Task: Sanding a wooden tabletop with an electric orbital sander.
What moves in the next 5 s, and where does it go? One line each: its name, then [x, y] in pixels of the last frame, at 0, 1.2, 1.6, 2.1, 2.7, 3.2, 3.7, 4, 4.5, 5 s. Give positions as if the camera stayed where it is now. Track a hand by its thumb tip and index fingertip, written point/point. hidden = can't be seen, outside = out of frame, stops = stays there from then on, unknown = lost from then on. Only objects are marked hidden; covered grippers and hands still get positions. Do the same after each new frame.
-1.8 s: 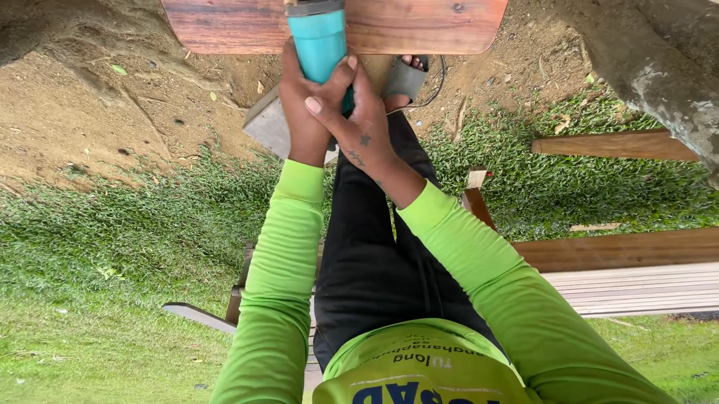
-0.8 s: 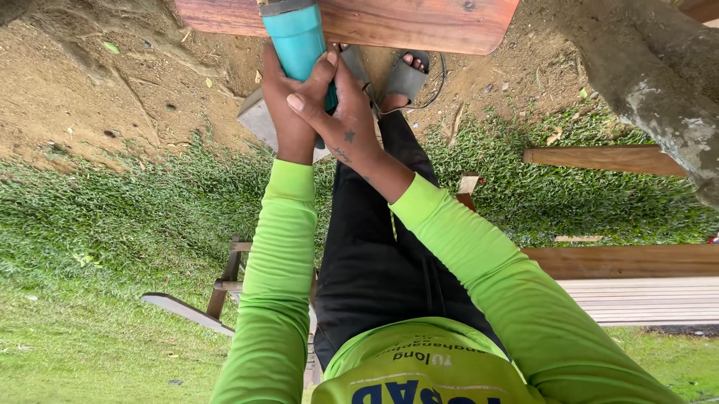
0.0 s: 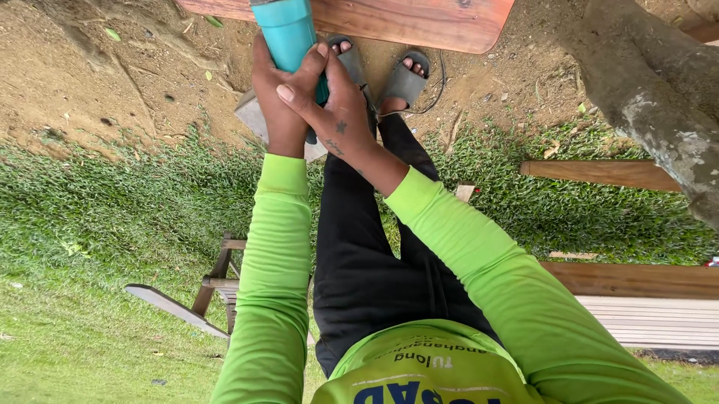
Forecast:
teal electric sander with green disc: [284, 18] [303, 20] [314, 15] [351, 13] [365, 10] [343, 4] [429, 20] [415, 15] [407, 13] [445, 23]
left hand: [317, 47]/[295, 38] [336, 51]/[311, 36] [344, 45]/[317, 31] [378, 46]/[348, 22] [391, 36]/[362, 21] [371, 36]/[343, 17] [446, 50]/[416, 16] [434, 44]/[405, 20] [430, 41]/[397, 23] [463, 55]/[433, 25]
right hand: [285, 92]/[314, 40] [301, 90]/[322, 35] [309, 85]/[337, 33] [339, 80]/[358, 37] [353, 66]/[376, 28] [336, 69]/[362, 23] [412, 70]/[426, 37] [399, 66]/[418, 35] [393, 66]/[416, 29] [428, 71]/[439, 41]

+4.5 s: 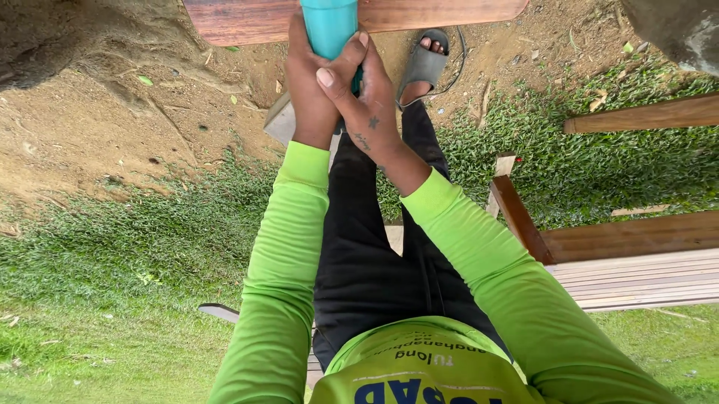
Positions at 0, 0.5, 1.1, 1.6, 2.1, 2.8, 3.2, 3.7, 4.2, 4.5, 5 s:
teal electric sander with green disc: [329, 13] [374, 12] [345, 10] [377, 10] [239, 31] [317, 9] [315, 12] [367, 5] [339, 8] [354, 7] [348, 6]
left hand: [361, 36]/[328, 25] [401, 40]/[365, 16] [376, 27]/[342, 11] [403, 36]/[368, 13] [276, 39]/[251, 35] [352, 14]/outside [349, 13]/outside [399, 15]/[362, 0] [371, 19]/[340, 12] [385, 25]/[355, 4] [380, 15]/[348, 3]
right hand: [324, 75]/[348, 25] [362, 71]/[377, 31] [337, 66]/[358, 19] [365, 68]/[382, 26] [248, 93]/[278, 24] [314, 61]/[333, 12] [314, 62]/[331, 11] [360, 57]/[375, 8] [338, 64]/[352, 17] [351, 65]/[365, 14] [346, 60]/[358, 12]

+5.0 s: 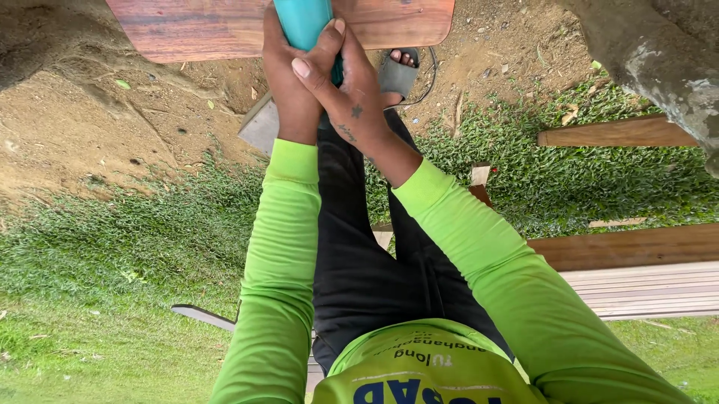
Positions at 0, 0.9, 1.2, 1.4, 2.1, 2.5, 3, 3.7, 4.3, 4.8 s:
teal electric sander with green disc: [302, 11] [314, 7] [381, 11] [387, 11] [395, 14] [349, 5] [383, 6] [376, 5] [386, 4] [383, 7]
left hand: [337, 20]/[306, 8] [348, 21]/[313, 5] [408, 35]/[373, 3] [411, 38]/[377, 6] [419, 41]/[385, 9] [380, 17]/[348, 4] [412, 20]/outside [404, 15]/outside [416, 13]/outside [410, 18]/outside
right hand: [300, 66]/[316, 17] [313, 66]/[341, 12] [372, 65]/[392, 20] [374, 67]/[393, 26] [379, 67]/[397, 29] [342, 57]/[366, 3] [372, 51]/[395, 6] [366, 45]/[390, 2] [374, 45]/[401, 0] [373, 47]/[391, 8]

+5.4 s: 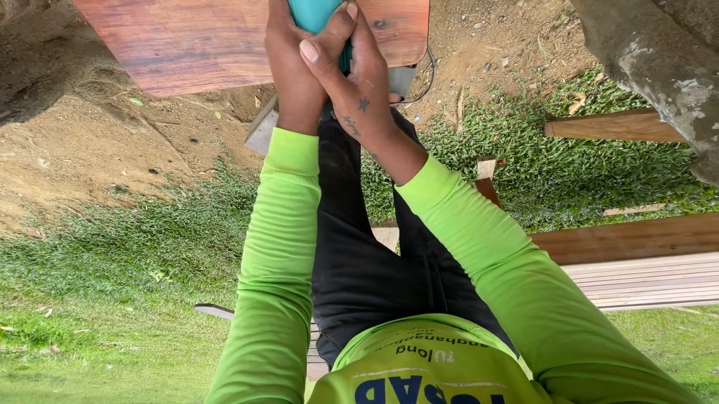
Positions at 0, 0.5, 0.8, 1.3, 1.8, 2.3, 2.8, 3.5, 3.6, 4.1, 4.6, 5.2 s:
teal electric sander with green disc: [315, 8] [301, 5] outside [208, 65] [137, 97] [205, 83] [239, 87] [112, 129] [121, 128] [199, 109] [103, 146] [136, 221]
left hand: [347, 8]/outside [334, 10]/outside [350, 22]/outside [238, 109]/[213, 76] [178, 125]/[152, 104] [238, 126]/[207, 90] [264, 130]/[236, 95] [154, 140]/[142, 134] [160, 144]/[151, 139] [230, 142]/[202, 108] [143, 155]/[129, 147] [161, 227]/[151, 214]
right hand: [308, 51]/outside [298, 57]/outside [312, 58]/[332, 10] [220, 136]/[232, 107] [153, 164]/[169, 115] [215, 151]/[227, 129] [243, 152]/[256, 142] [133, 189]/[152, 135] [141, 187]/[158, 145] [208, 171]/[225, 166] [136, 197]/[146, 144] [236, 46]/outside

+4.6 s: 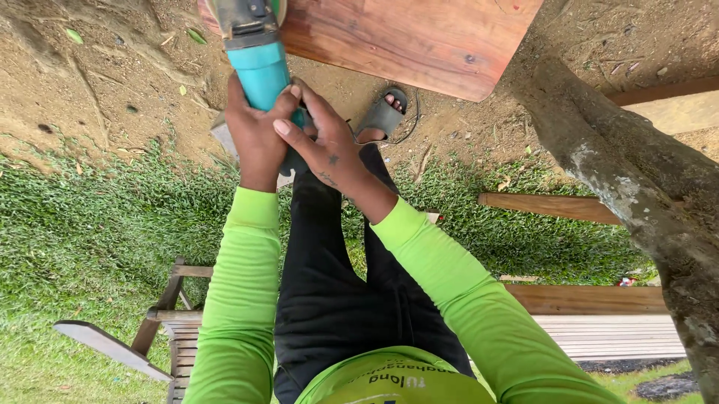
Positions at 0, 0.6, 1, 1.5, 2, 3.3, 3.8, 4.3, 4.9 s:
teal electric sander with green disc: [257, 58] [213, 155] [253, 136] [325, 132] [364, 136] [274, 95] [260, 77] [255, 61] [248, 60]
left hand: [293, 88]/[267, 73] [253, 170]/[225, 154] [290, 157]/[262, 139] [353, 162]/[325, 136] [366, 172]/[336, 135] [317, 128]/[278, 106] [300, 108]/[250, 91] [284, 79]/[230, 57] [272, 74]/[233, 59]
right hand: [281, 125]/[294, 79] [398, 40]/[444, 1] [432, 109]/[458, 71] [522, 85]/[561, 63] [355, 184]/[360, 152] [566, 8]/[563, 14] [552, 12]/[570, 19] [558, 9]/[565, 15] [562, 11]/[568, 14]

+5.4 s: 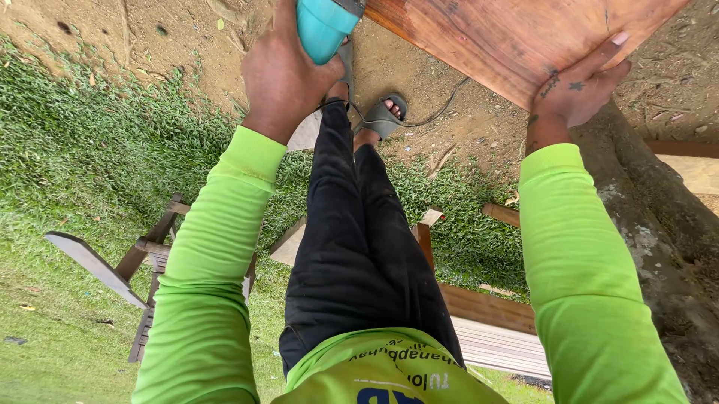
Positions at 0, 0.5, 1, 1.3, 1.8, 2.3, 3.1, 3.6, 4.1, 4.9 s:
teal electric sander with green disc: [328, 17] [324, 27] [340, 41] [333, 45] [356, 79] [356, 87] [330, 56] [327, 61] [349, 79] [324, 64]
left hand: [339, 55]/outside [330, 67]/[292, 4] [341, 76]/[308, 22] [340, 86]/[305, 28] [347, 112]/[328, 52] [351, 120]/[328, 64] [340, 87]/[304, 28] [347, 95]/[302, 47] [346, 111]/[322, 56] [335, 95]/[296, 45]
right hand: [624, 41]/[621, 45] [620, 44]/[622, 47] [622, 46]/[617, 47] [618, 49]/[627, 54] [608, 56]/[615, 56] [600, 59]/[603, 56] [598, 64]/[602, 69] [598, 61]/[598, 61] [600, 59]/[619, 55] [598, 59]/[620, 54]

